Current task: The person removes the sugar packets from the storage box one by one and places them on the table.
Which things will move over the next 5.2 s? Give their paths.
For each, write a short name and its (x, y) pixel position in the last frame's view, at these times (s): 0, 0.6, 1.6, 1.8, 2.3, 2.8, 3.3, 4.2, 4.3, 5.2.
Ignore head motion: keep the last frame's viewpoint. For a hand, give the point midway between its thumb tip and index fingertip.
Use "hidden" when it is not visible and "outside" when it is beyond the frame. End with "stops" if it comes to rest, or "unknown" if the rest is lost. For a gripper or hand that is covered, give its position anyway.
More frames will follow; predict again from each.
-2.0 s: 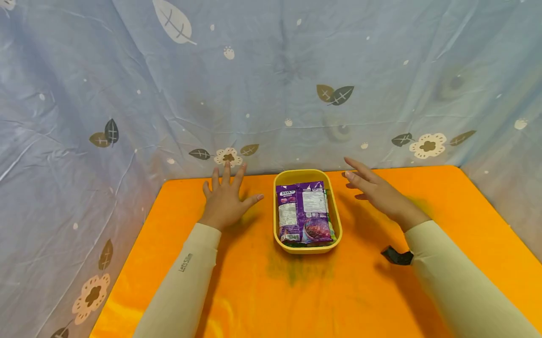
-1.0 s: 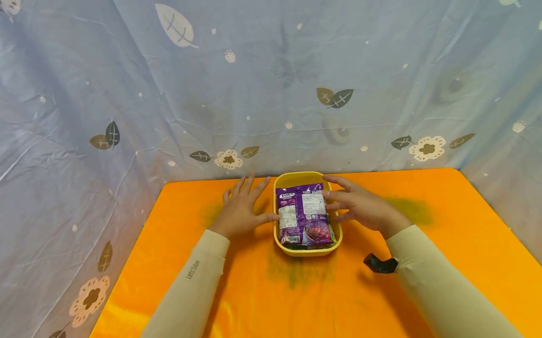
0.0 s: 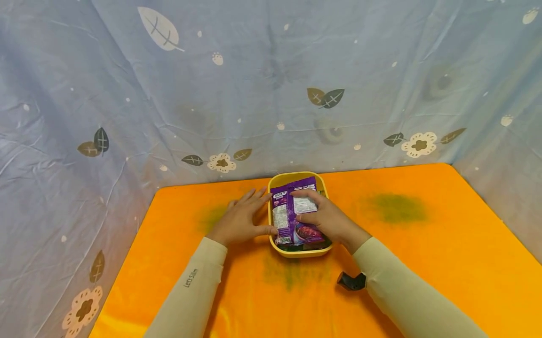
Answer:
purple candy packet: (297, 211) (307, 199) (366, 187) (371, 189) (369, 197) (366, 199) (365, 200) stops
right hand: (295, 205) (309, 191) (370, 176) (376, 178) (371, 186) (368, 190) (370, 189) (398, 180) (397, 178) (369, 176)

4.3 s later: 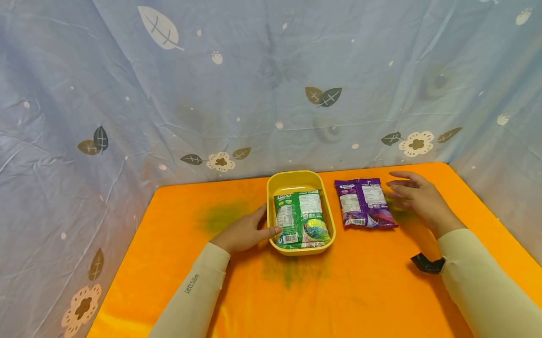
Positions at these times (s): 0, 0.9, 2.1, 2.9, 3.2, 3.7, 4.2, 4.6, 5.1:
right hand: (395, 177) (366, 176) (329, 186) (308, 197) (303, 196) (304, 196) (297, 200) (296, 202) (297, 205)

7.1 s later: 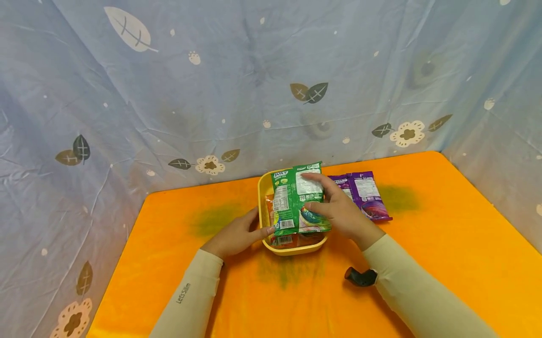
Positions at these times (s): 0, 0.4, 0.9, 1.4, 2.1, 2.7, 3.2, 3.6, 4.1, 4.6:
green candy packet: (299, 199) (304, 198) (324, 190) (340, 189) (364, 189) (389, 189) (400, 188) (405, 191) (411, 193) (412, 195)
right hand: (305, 189) (313, 187) (332, 180) (348, 178) (377, 176) (402, 176) (413, 176) (418, 178) stops

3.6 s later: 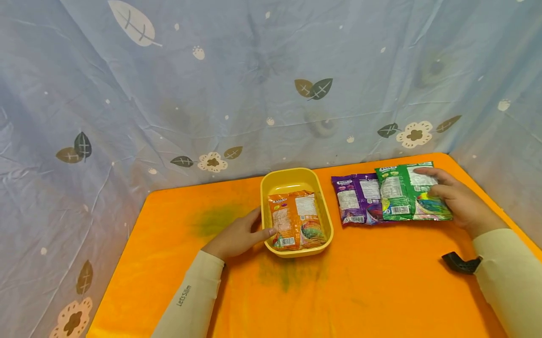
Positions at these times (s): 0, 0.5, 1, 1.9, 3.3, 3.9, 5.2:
green candy packet: (411, 192) (417, 195) (418, 197) (419, 202) stops
right hand: (425, 179) (431, 181) (427, 182) (440, 180) (444, 170) (424, 168) (370, 177)

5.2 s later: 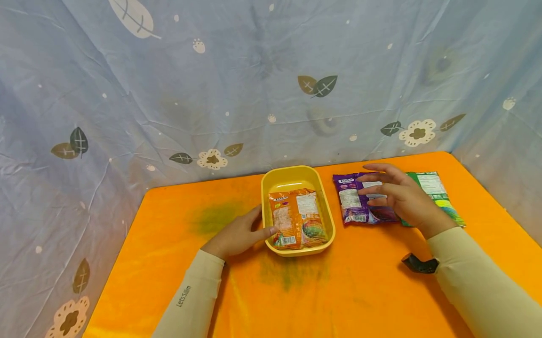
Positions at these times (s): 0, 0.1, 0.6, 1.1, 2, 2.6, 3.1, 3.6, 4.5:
right hand: (373, 175) (370, 175) (346, 178) (327, 187) (299, 198) (294, 202) (300, 198) (288, 209) (291, 207)

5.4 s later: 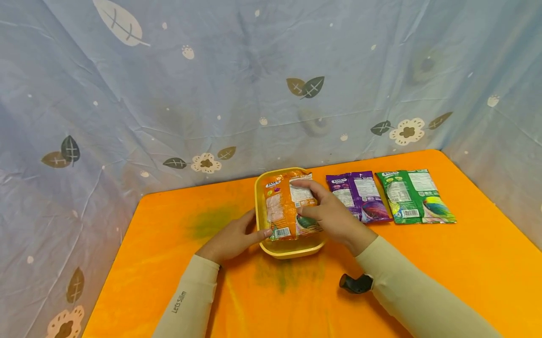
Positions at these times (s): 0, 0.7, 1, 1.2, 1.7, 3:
orange candy packet: (292, 206) (315, 205) (333, 205) (348, 207) (371, 231) (383, 260)
right hand: (296, 196) (324, 194) (342, 193) (356, 197) (381, 218) (394, 245)

